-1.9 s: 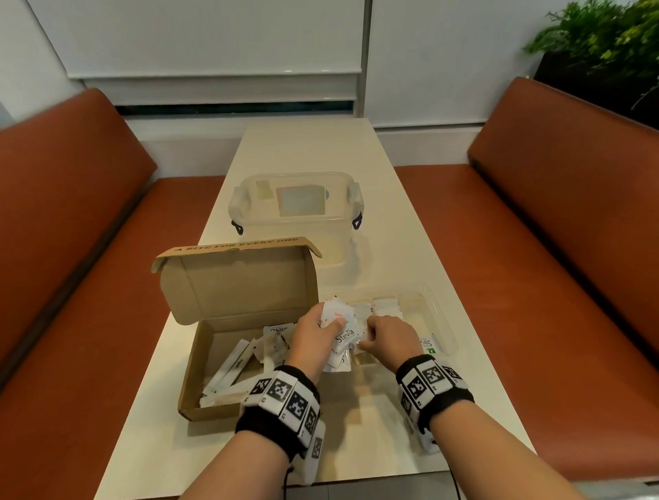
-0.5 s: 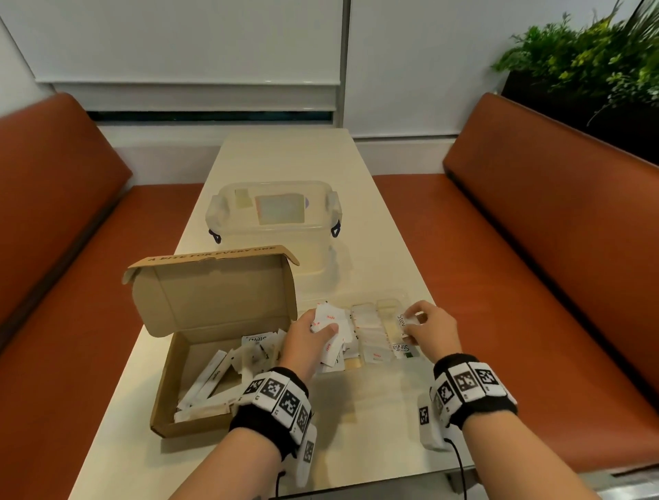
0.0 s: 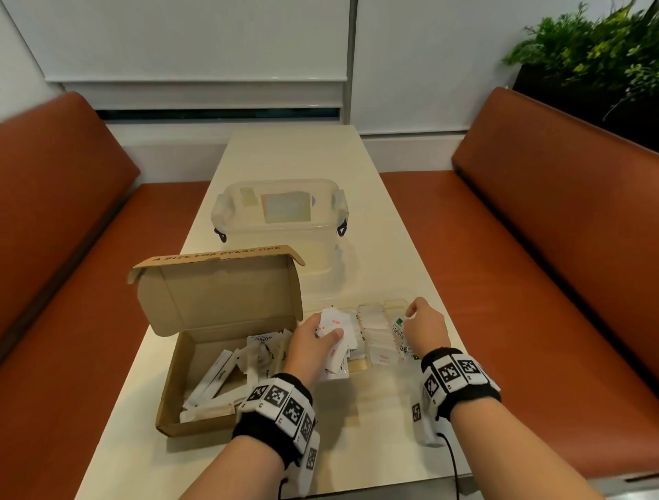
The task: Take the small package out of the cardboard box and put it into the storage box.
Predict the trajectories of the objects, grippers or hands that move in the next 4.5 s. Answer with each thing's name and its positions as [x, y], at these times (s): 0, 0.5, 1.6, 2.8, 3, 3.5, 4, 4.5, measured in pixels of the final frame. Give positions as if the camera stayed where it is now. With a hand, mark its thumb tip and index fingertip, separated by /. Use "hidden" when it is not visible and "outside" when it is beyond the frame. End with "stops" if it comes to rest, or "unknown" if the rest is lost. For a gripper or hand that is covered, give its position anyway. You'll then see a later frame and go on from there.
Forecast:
right hand: [419, 325]/[407, 317] [407, 322]/[399, 317] [415, 325]/[397, 300] [415, 328]/[409, 326] [418, 326]/[405, 323] [410, 338]/[411, 338] [411, 328]/[407, 336] [418, 333]/[405, 331]

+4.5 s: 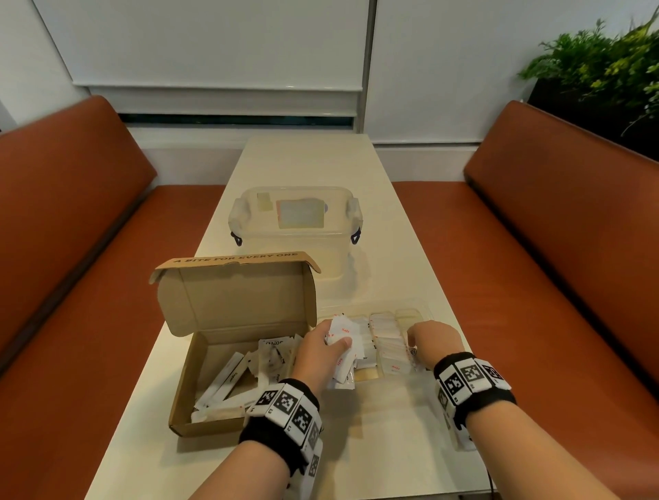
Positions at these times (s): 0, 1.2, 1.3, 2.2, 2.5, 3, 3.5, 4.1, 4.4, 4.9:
white Stevia sachet with green logo: hidden hidden hidden hidden [415, 352] [418, 361] [425, 327] [424, 338] [418, 352] [416, 352]
right hand: [430, 344]/[417, 341] [421, 354]/[417, 356] [421, 340]/[416, 348] [429, 336]/[424, 331] [431, 339]/[427, 339] [429, 342]/[423, 342] [429, 307]/[423, 309] [440, 322]/[426, 321] [430, 332]/[419, 336] [418, 337]/[411, 333]

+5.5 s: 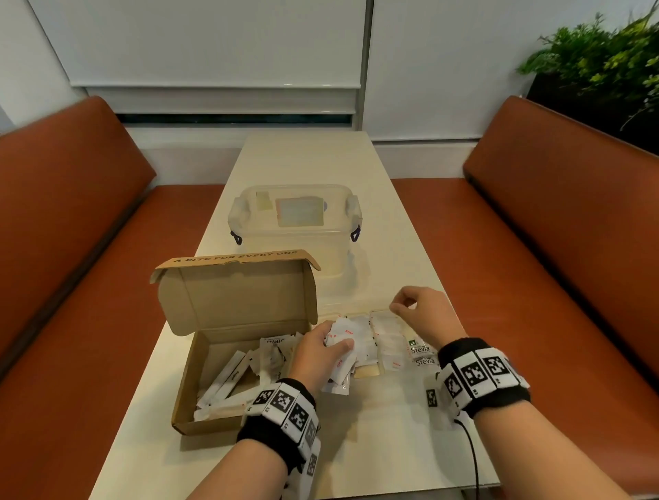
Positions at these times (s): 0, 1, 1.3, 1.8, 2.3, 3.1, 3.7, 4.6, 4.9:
bunch of white sachets: [345, 354] [330, 350] [331, 351] [335, 358] [336, 358] [335, 359] [335, 359] [341, 354] [342, 355]
white sachet with red print: [348, 332] [356, 310] [384, 325] [393, 341] [388, 347] [388, 341] [386, 340] hidden hidden
white sachet with red print: hidden hidden hidden hidden hidden hidden [338, 338] [356, 329] [373, 318]
left hand: [350, 339]/[350, 329] [337, 332]/[335, 323] [333, 334]/[331, 325] [336, 342]/[335, 333] [337, 344]/[339, 332] [336, 341]/[337, 327] [337, 342]/[338, 330] [349, 333]/[349, 326] [346, 341]/[349, 330]
right hand: [391, 302]/[392, 307] [371, 313]/[374, 310] [395, 326]/[392, 328] [406, 353]/[405, 351] [398, 355]/[405, 356] [406, 347]/[401, 347] [399, 347]/[386, 332] [359, 337]/[366, 327] [379, 326]/[388, 326]

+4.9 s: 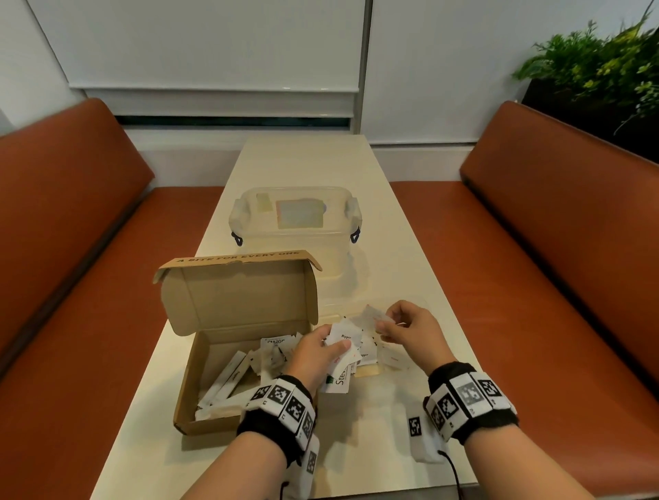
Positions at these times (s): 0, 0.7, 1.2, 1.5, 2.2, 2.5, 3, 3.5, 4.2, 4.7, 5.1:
bunch of white sachets: [343, 355] [338, 357] [339, 358] [339, 358] [339, 358] [339, 358] [340, 358] [343, 361] [328, 351] stops
white sachet with red print: [374, 319] [387, 343] [388, 350] [386, 348] [387, 348] [387, 351] [386, 350] hidden hidden hidden hidden
white pepper sachet: hidden [341, 335] [342, 336] [341, 338] [342, 337] [342, 338] [343, 338] [351, 333] [360, 332] [359, 345] [355, 343]
left hand: [347, 341]/[350, 331] [343, 340]/[345, 333] [343, 342]/[346, 334] [343, 343]/[344, 333] [344, 344]/[344, 332] [343, 345]/[346, 335] [343, 343]/[345, 334] [347, 347]/[354, 334] [332, 339]/[326, 323] [327, 343]/[321, 325] [328, 342]/[318, 324]
right hand: [379, 326]/[389, 326] [393, 342]/[394, 339] [402, 344]/[394, 345] [403, 349]/[392, 348] [400, 355]/[396, 358] [404, 358]/[398, 363] [401, 349]/[394, 355] [359, 333]/[369, 343] [372, 339]/[374, 339] [362, 347]/[366, 347] [363, 346]/[359, 343]

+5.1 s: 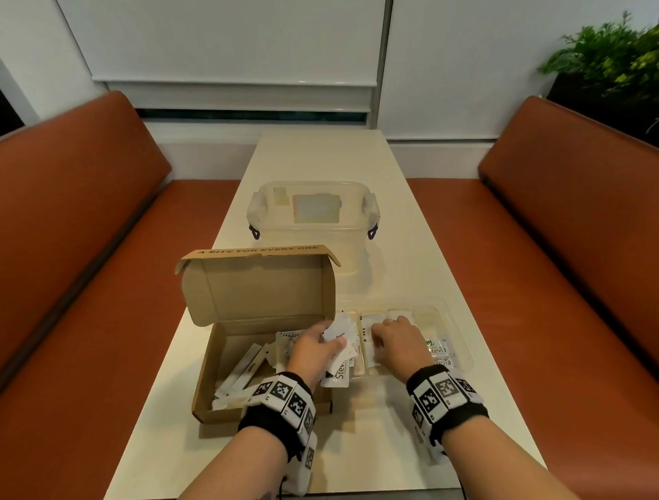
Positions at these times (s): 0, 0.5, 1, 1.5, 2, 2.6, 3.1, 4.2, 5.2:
bunch of white sachets: [340, 349] [345, 359] [346, 363] [346, 359] [346, 356] [345, 359] [344, 357] [342, 354] [336, 354]
white pepper sachet: [341, 331] [349, 335] [363, 333] [361, 331] [362, 333] [368, 336] [368, 329] [369, 324] [373, 346]
left hand: [344, 338]/[334, 320] [353, 344]/[348, 325] [359, 345]/[356, 330] [356, 329]/[353, 325] [353, 331]/[350, 331] [354, 331]/[355, 335] [350, 329]/[354, 329] [349, 323]/[354, 325] [335, 332]/[339, 331]
right hand: [378, 343]/[374, 340] [358, 322]/[362, 326] [363, 331]/[369, 323] [366, 339]/[372, 329] [368, 343]/[374, 329] [367, 338]/[371, 327] [373, 333]/[379, 325] [378, 321]/[385, 320] [383, 346]/[375, 347]

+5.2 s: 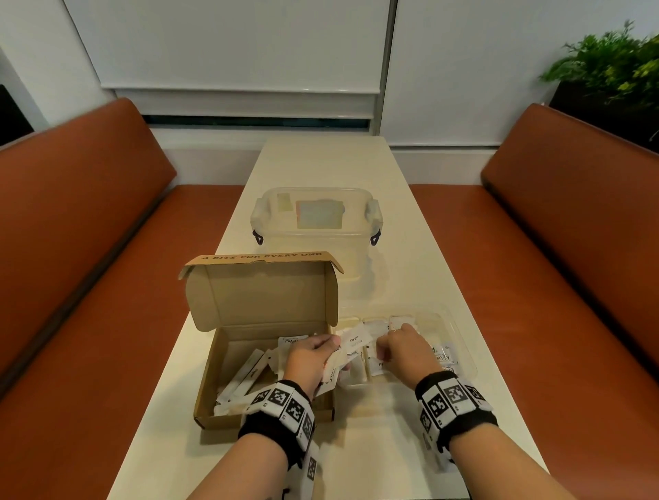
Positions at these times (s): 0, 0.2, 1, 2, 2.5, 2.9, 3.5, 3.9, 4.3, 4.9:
white pepper sachet: [355, 337] [355, 337] [373, 334] [376, 349] [374, 350] hidden hidden hidden hidden hidden
small white sachet: hidden hidden hidden hidden [353, 347] [369, 342] [381, 355] [376, 356] [376, 357] [375, 362]
left hand: [338, 339]/[342, 337] [338, 341]/[343, 339] [344, 341]/[346, 340] [344, 344]/[346, 342] [347, 346]/[349, 344] [359, 348]/[361, 344] [348, 347]/[348, 339] [348, 348]/[348, 340] [348, 349]/[348, 342] [345, 341]/[345, 338]
right hand: [386, 352]/[377, 354] [389, 353]/[381, 347] [377, 336]/[383, 336] [380, 364]/[385, 352] [373, 350]/[382, 347] [369, 323]/[369, 329] [392, 360]/[391, 356] [378, 360]/[379, 359] [374, 358]/[371, 354] [361, 338]/[379, 347]

